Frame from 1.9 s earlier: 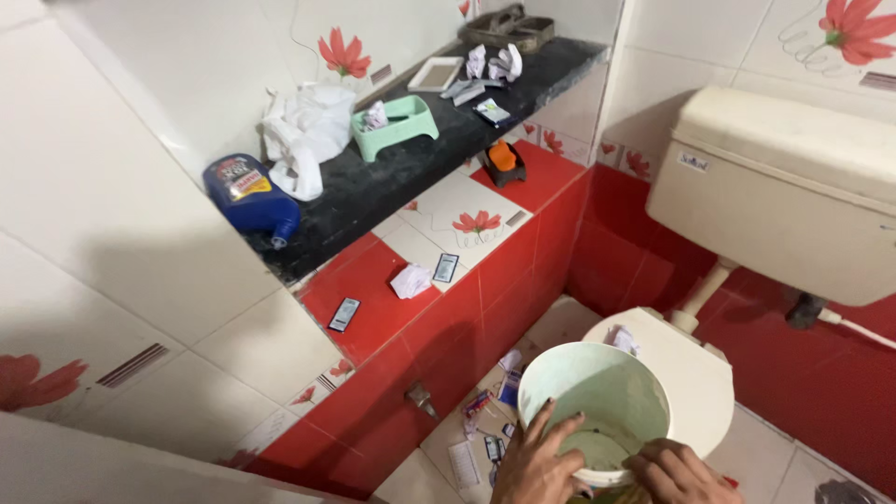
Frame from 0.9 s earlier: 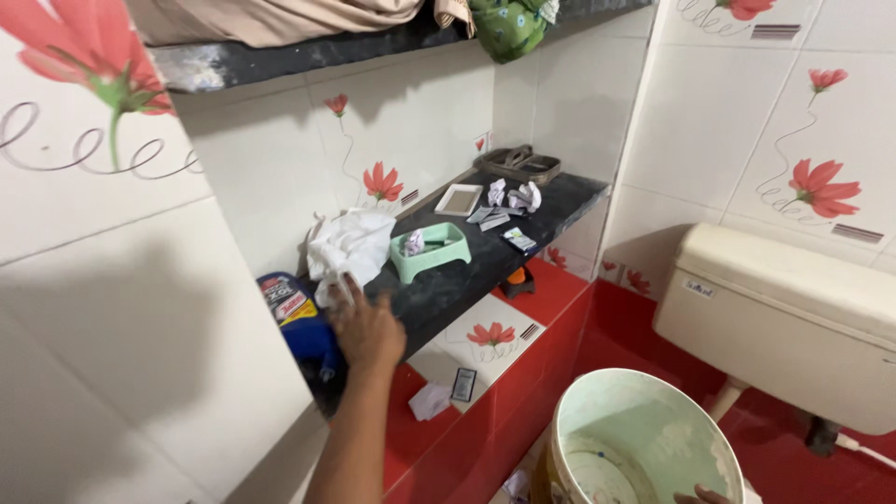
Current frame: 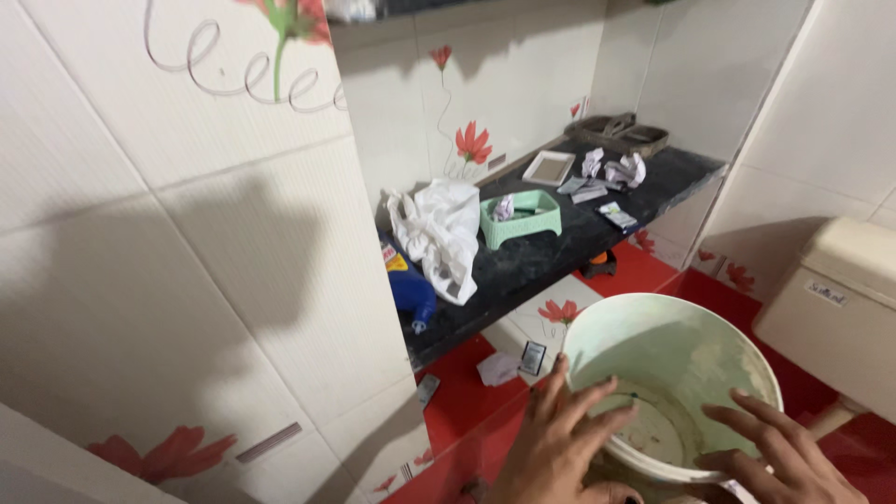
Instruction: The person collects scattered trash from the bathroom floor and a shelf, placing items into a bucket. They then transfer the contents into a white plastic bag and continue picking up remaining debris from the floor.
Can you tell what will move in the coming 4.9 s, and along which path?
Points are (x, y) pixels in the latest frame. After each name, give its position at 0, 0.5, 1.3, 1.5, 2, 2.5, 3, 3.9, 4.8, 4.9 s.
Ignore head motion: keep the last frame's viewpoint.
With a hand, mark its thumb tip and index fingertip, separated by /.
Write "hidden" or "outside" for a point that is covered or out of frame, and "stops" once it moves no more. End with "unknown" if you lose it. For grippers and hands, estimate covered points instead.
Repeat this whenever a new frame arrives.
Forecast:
pale green plastic bucket: (669, 392) (572, 426) (593, 366) (586, 363) (572, 370) (569, 383) (577, 380) (709, 400) outside outside
mint green soap dish: (521, 217) (521, 217) (521, 217) (521, 217) (521, 217) (533, 238) (545, 257) (548, 249) stops
small crumpled paper ball: (503, 209) (503, 209) (503, 209) (503, 209) (503, 209) (503, 209) (543, 249) (741, 356) outside outside
left hand: (622, 472)/(605, 411) (570, 492)/(556, 483) (555, 388)/(561, 356) (552, 394)/(557, 368) (552, 389)/(550, 384) (549, 394)/(538, 395) (550, 401)/(547, 390) (691, 435)/(705, 421) outside outside
right hand: (717, 488)/(717, 463) (669, 443)/(641, 394) (588, 400)/(591, 389) (575, 393)/(577, 385) (591, 344)/(585, 324) (539, 265)/(540, 248) (560, 259)/(563, 243) (738, 371)/(731, 344) outside outside

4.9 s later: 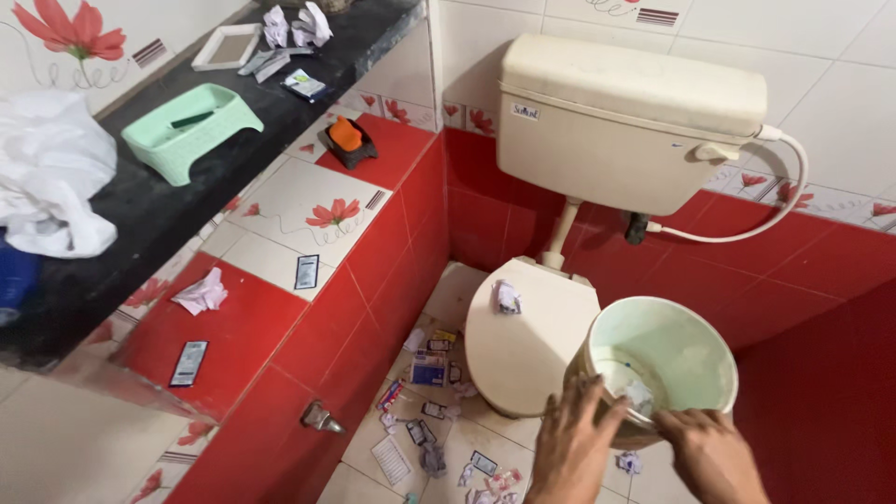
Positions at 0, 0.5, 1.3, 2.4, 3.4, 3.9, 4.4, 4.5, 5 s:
pale green plastic bucket: (654, 364) (550, 357) (555, 349) stops
left hand: (599, 436)/(618, 401) (499, 465)/(497, 429) outside outside outside outside outside outside outside
right hand: (683, 433)/(654, 414) (562, 395)/(550, 391) (551, 475)/(550, 434) outside outside outside outside outside outside

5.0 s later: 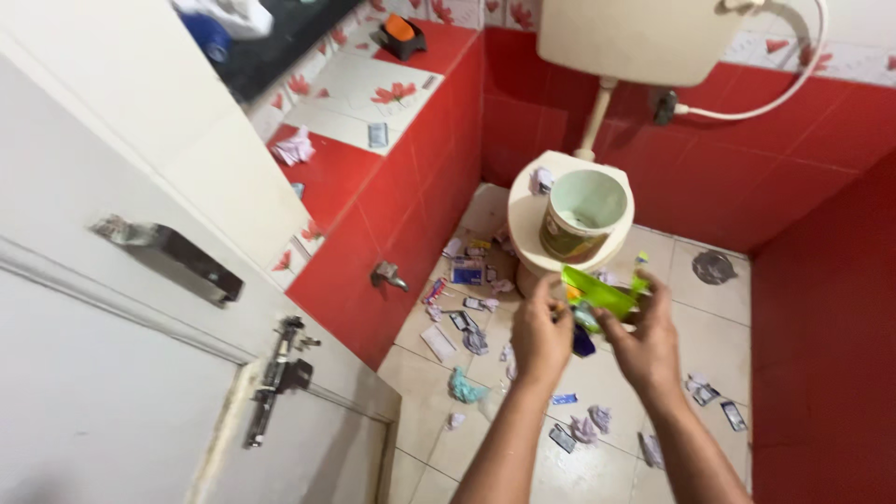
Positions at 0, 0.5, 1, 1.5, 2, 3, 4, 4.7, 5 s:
pale green plastic bucket: (582, 213) (582, 213) (582, 213) (581, 212) (586, 216) (559, 253) (679, 295) (814, 356) (755, 335)
bright green and blue pouch: (599, 297) (579, 299) (636, 244) (577, 350) stops
left hand: (566, 313)/(555, 282) (544, 281)/(540, 251) (551, 255)/(541, 222) (561, 248)/(543, 217) (545, 287)/(527, 257) (541, 278)/(523, 250) (668, 305)/(643, 274) (787, 337)/(782, 290) (737, 325)/(716, 267)
right hand: (596, 311)/(637, 275) (580, 282)/(589, 270) (636, 213)/(651, 209) (595, 226)/(613, 204) (586, 255)/(584, 241) (577, 269)/(577, 264) (761, 333)/(769, 299) (859, 422)/(869, 390) (781, 399)/(789, 389)

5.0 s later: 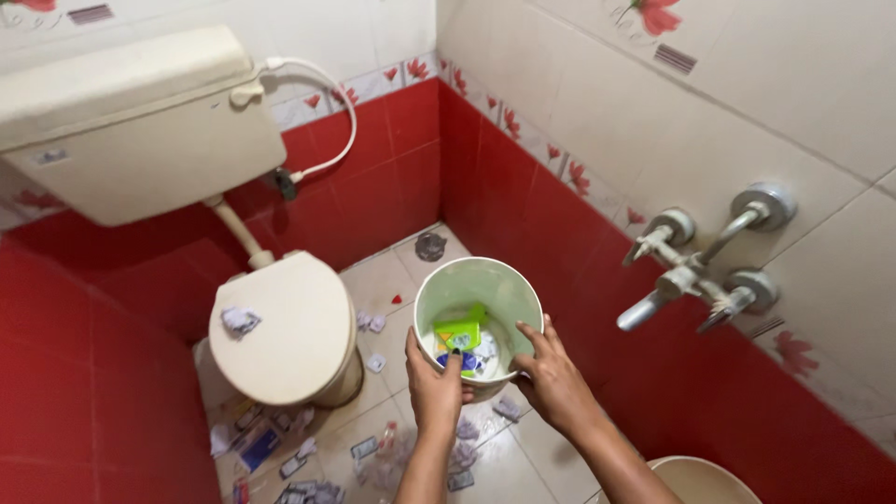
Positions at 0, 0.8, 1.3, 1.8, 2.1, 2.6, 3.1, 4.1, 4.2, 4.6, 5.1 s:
pale green plastic bucket: (477, 325) (419, 391) (413, 399) (412, 402) (426, 393) (406, 387) (424, 392) (445, 396) stops
crumpled lilac paper: (448, 444) (448, 444) (448, 444) (462, 404) (420, 416) (405, 445) (405, 445) hidden hidden hidden hidden
crumpled printed paper ball: (458, 424) (458, 424) (458, 424) (458, 424) (458, 424) (455, 416) (471, 366) (443, 401) (443, 401) (443, 401) hidden
crumpled grey-white paper: (508, 407) (508, 407) (508, 407) (508, 407) (508, 407) (508, 407) (508, 407) (508, 407) (496, 408) (492, 371) (444, 396)
left hand: (456, 358)/(411, 325) (415, 427)/(381, 408) (411, 426)/(383, 409) (412, 418)/(385, 405) (426, 406)/(399, 391) (401, 408)/(376, 394) (419, 408)/(395, 392) (437, 413)/(417, 397) (439, 410)/(418, 396) (452, 414)/(428, 394) (450, 415)/(424, 399)
right hand: (518, 380)/(515, 369) (496, 407)/(488, 384) (456, 461)/(448, 436) (480, 391)/(485, 388) (447, 381)/(448, 364) (455, 421)/(450, 403) (473, 374)/(478, 366) (489, 412)/(495, 390) (490, 412)/(496, 394) (489, 375)/(495, 365) (479, 369)/(482, 360)

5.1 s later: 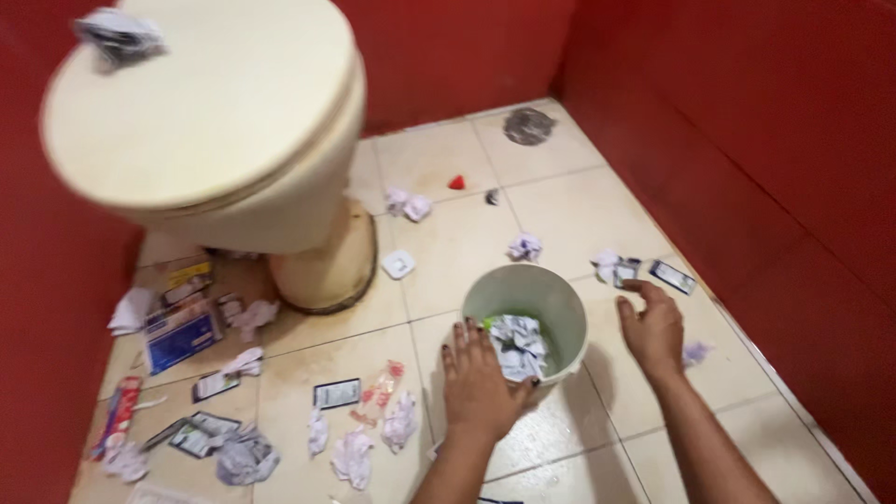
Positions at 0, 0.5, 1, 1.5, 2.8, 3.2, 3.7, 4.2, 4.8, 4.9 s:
large crumpled lilac paper: (696, 353) (687, 335) (565, 245) (498, 331) hidden hidden hidden hidden hidden hidden
flat blue wrapper: (422, 472) (422, 472) (422, 472) (422, 472) (490, 351) hidden hidden hidden hidden hidden
crumpled pale lilac paper: (399, 420) (399, 420) (399, 420) (399, 420) (399, 420) (399, 420) (414, 412) (511, 297) (503, 336) (503, 336)
left hand: (532, 379)/(478, 328) (538, 382)/(486, 329) (530, 373)/(508, 316) (378, 394)/(360, 331) (432, 458)/(431, 432) (375, 423)/(369, 389) (358, 451)/(351, 404) (409, 439)/(402, 391) (438, 424)/(432, 373) (437, 425)/(431, 373)
right hand: (619, 300)/(627, 285) (660, 358)/(665, 339) (568, 289)/(566, 258) (509, 355)/(496, 332) (525, 331)/(533, 326) (457, 375)/(450, 358) (421, 436)/(413, 425) (506, 319)/(505, 296) (517, 501)/(503, 474) (521, 497)/(510, 478)

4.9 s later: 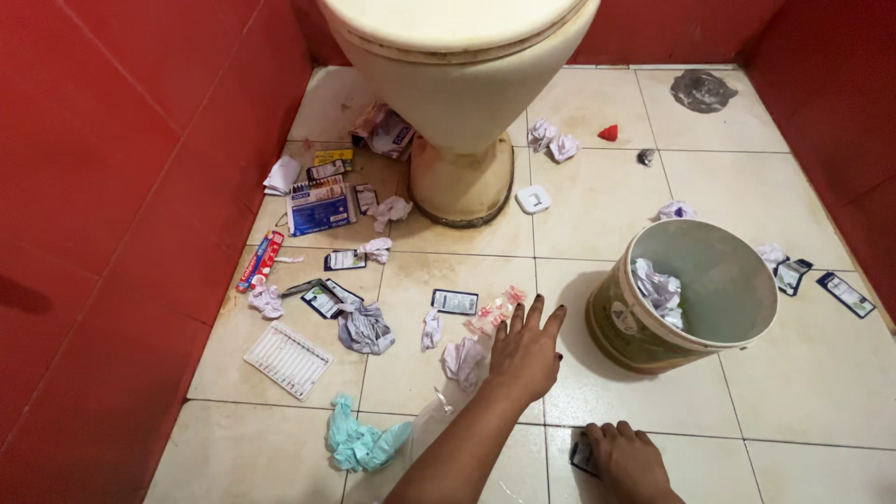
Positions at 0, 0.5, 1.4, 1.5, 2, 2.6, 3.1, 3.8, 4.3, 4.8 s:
pale green plastic bucket: (683, 295) (683, 295) (683, 295) (683, 295) (683, 295) (705, 292) (647, 267) (632, 289) stops
torn dark sachet: (582, 452) (741, 251) hidden hidden hidden hidden hidden hidden hidden hidden
crumpled pale lilac paper: (463, 361) (463, 361) (473, 344) (494, 329) (665, 207) (684, 284) hidden hidden hidden hidden
clear wrapper with red print: (496, 311) (496, 311) (496, 311) (495, 302) (476, 271) (457, 240) stops
crumpled teal plastic: (363, 438) (363, 438) (363, 438) (363, 438) (363, 438) (363, 438) (363, 438) (353, 428) (561, 235) (643, 212)
clear plastic bag: (435, 420) (435, 420) (435, 420) (435, 420) (435, 420) (435, 420) (440, 436) (446, 458) (620, 236) (645, 281)
left hand: (558, 357)/(561, 306) (543, 348)/(545, 299) (453, 329)/(439, 263) (474, 324)/(460, 255) (653, 251)/(668, 189) (700, 338)/(699, 327) (578, 264)/(587, 237) (397, 447)/(399, 430) (549, 267)/(546, 232) (637, 242)/(616, 202)
right hand: (604, 455)/(595, 434) (741, 290)/(750, 280) (467, 351)/(478, 330) (484, 336)/(494, 321) (664, 233)/(672, 196) (759, 316)/(758, 273) (698, 278)/(703, 247) (477, 410)/(467, 398) (657, 232)/(664, 221) (654, 275)/(666, 197)

